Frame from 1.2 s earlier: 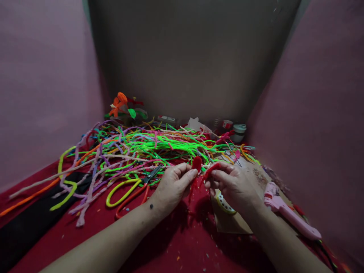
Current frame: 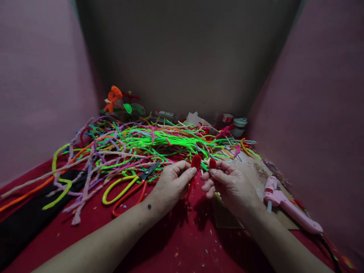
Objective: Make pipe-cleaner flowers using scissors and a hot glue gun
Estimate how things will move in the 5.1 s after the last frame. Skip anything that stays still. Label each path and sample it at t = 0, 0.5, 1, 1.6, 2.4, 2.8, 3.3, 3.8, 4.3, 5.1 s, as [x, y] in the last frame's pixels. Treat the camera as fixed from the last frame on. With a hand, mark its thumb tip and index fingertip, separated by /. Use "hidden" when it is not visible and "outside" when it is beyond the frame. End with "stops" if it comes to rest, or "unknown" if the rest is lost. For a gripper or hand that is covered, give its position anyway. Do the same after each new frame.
red pipe-cleaner petal: [196, 163] [197, 165] [197, 165] [198, 166] [199, 167] [197, 164] [198, 165] [196, 168] [196, 168] [198, 173]
red pipe-cleaner petal: [212, 165] [208, 163] [206, 164] [204, 165] [203, 166] [202, 164] [203, 165] [201, 170] [201, 171] [203, 178]
left hand: [199, 169]/[194, 179] [200, 171]/[196, 179] [199, 171]/[196, 180] [199, 172]/[197, 182] [201, 173]/[199, 183] [199, 170]/[197, 178] [201, 172]/[199, 177] [200, 175]/[198, 177] [200, 171]/[193, 161] [193, 172]/[197, 172]
right hand: [209, 170]/[210, 168] [204, 166]/[207, 167] [204, 168]/[200, 164] [204, 170]/[196, 167] [203, 169]/[196, 167] [201, 171]/[197, 167] [200, 173]/[199, 175] [201, 177]/[192, 180] [199, 179]/[192, 184] [202, 184]/[200, 194]

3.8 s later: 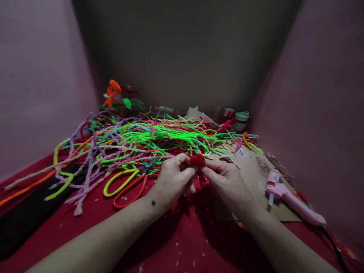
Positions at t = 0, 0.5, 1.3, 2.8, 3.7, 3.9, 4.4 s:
red pipe-cleaner petal: [196, 161] [195, 160] [198, 165] [201, 164] [204, 166] stops
red pipe-cleaner petal: [200, 161] [199, 160] [199, 167] [204, 164] [206, 166] stops
left hand: [200, 168]/[197, 169] [200, 163]/[192, 153] [192, 164]/[197, 164] [196, 173]/[199, 154] [193, 170]/[202, 171] [192, 171]/[202, 170] [196, 170]/[199, 163]
right hand: [201, 169]/[192, 172] [199, 171]/[191, 176] [202, 176]/[200, 186] [208, 169]/[202, 178] [213, 170]/[204, 169] [214, 170]/[205, 171] [216, 170]/[205, 166]

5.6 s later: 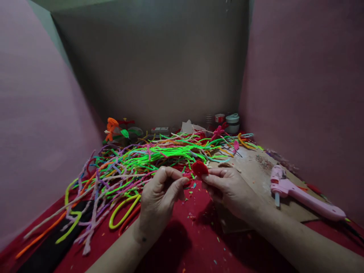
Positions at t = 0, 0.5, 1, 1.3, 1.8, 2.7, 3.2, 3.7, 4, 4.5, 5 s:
red pipe-cleaner petal: [200, 169] [201, 168] [196, 173] [194, 174] [188, 177] [190, 176] [189, 179] [192, 179] [195, 181] [194, 183] [194, 180]
red pipe-cleaner petal: [201, 169] [202, 168] [197, 173] [195, 174] [190, 178] [192, 176] [191, 179] [193, 179] [196, 182] [196, 184] [195, 180]
left hand: [185, 179]/[182, 183] [163, 160]/[159, 165] [193, 177]/[188, 178] [193, 178]/[190, 183] [192, 177]/[192, 181] [198, 183]/[195, 184] [197, 184]/[196, 186] [188, 184]/[187, 174] [187, 184]/[192, 180] [186, 185]/[192, 183] [184, 182]/[187, 170]
right hand: [201, 177]/[207, 186] [201, 177]/[206, 183] [201, 187]/[200, 188] [197, 188]/[194, 187] [199, 188]/[199, 169] [200, 183]/[197, 186] [194, 190]/[194, 190] [201, 190]/[198, 192] [202, 191]/[198, 193] [202, 194]/[199, 196] [201, 194]/[202, 195]

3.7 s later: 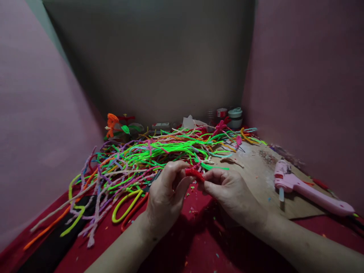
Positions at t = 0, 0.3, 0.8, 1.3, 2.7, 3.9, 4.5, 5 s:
red pipe-cleaner petal: [193, 174] [196, 176] [196, 178] [195, 175] [205, 159] [212, 155] stops
red pipe-cleaner petal: [195, 174] [197, 177] [197, 179] [197, 175] [206, 160] [213, 155] stops
red pipe-cleaner petal piece: hidden hidden hidden hidden [184, 175] [204, 189] stops
left hand: [189, 180]/[188, 169] [188, 179]/[194, 175] [187, 180]/[194, 178] [186, 177]/[188, 165] [172, 179]/[172, 183] [164, 178]/[166, 181] [157, 178]/[163, 175] [156, 185]/[157, 191]
right hand: [203, 185]/[200, 188] [203, 186]/[200, 188] [204, 189]/[200, 191] [202, 189]/[204, 190] [206, 171]/[205, 167] [211, 164]/[211, 162] [210, 166]/[210, 164] [209, 167]/[211, 164]

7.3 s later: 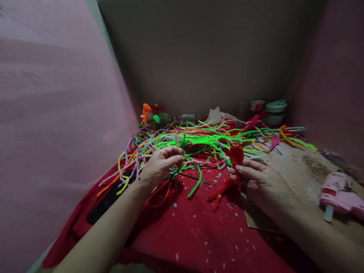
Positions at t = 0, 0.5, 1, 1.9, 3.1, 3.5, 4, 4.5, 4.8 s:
red pipe-cleaner petal: [236, 155] [238, 154] [244, 151] [246, 151] [252, 148] [252, 147] [248, 150] stops
red pipe-cleaner petal: [237, 155] [239, 154] [245, 152] [248, 151] [254, 148] [254, 147] [249, 150] stops
red pipe-cleaner petal piece: [227, 186] [227, 186] [227, 186] [227, 186] [227, 186] [224, 174] [244, 152] [247, 152] [247, 152]
thin dark stem wire: [182, 155] [205, 167] [244, 174] [242, 174] [243, 186] [244, 187] hidden hidden hidden
left hand: [184, 158]/[184, 155] [205, 165]/[204, 166] [236, 179]/[231, 189] [232, 182]/[230, 189] [214, 180]/[213, 183] [221, 180]/[216, 187] [234, 165]/[233, 171] [232, 168]/[234, 172] [240, 164]/[238, 168]
right hand: [235, 167]/[235, 163] [236, 165]/[236, 162] [242, 165]/[241, 158] [240, 162]/[239, 157] [244, 160]/[244, 157] [244, 159]/[245, 155] [243, 163]/[241, 157] [244, 165]/[242, 157] [243, 167]/[241, 160]

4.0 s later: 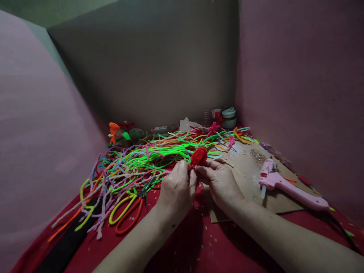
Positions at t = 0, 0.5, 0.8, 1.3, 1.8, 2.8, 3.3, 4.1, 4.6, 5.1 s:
red pipe-cleaner petal: [201, 155] [203, 156] [203, 156] [202, 157] [200, 158] [200, 155] [201, 151] [193, 152] [196, 157] [193, 156]
red pipe-cleaner petal: [202, 155] [204, 156] [204, 156] [203, 157] [201, 158] [201, 155] [202, 151] [194, 152] [197, 157] [195, 156]
red pipe-cleaner petal piece: [197, 158] [200, 157] [200, 157] [200, 158] [198, 159] [199, 155] [199, 151] [192, 152] [194, 157] [192, 157]
thin dark stem wire: hidden hidden hidden [194, 200] [195, 195] [193, 194] [189, 195] [182, 197] hidden hidden
left hand: [192, 171]/[192, 176] [193, 173]/[195, 176] [197, 169]/[196, 172] [198, 172]/[199, 175] [195, 171]/[196, 171] [194, 166]/[194, 172] [198, 163]/[203, 172] [193, 166]/[196, 173] [192, 171]/[192, 178] [196, 170]/[195, 178]
right hand: [197, 167]/[198, 162] [198, 169]/[197, 162] [197, 171]/[197, 165] [196, 173]/[197, 166] [196, 171]/[195, 165] [201, 171]/[199, 166] [201, 164]/[201, 170] [196, 163]/[190, 162] [192, 165]/[190, 153] [191, 164]/[188, 149]

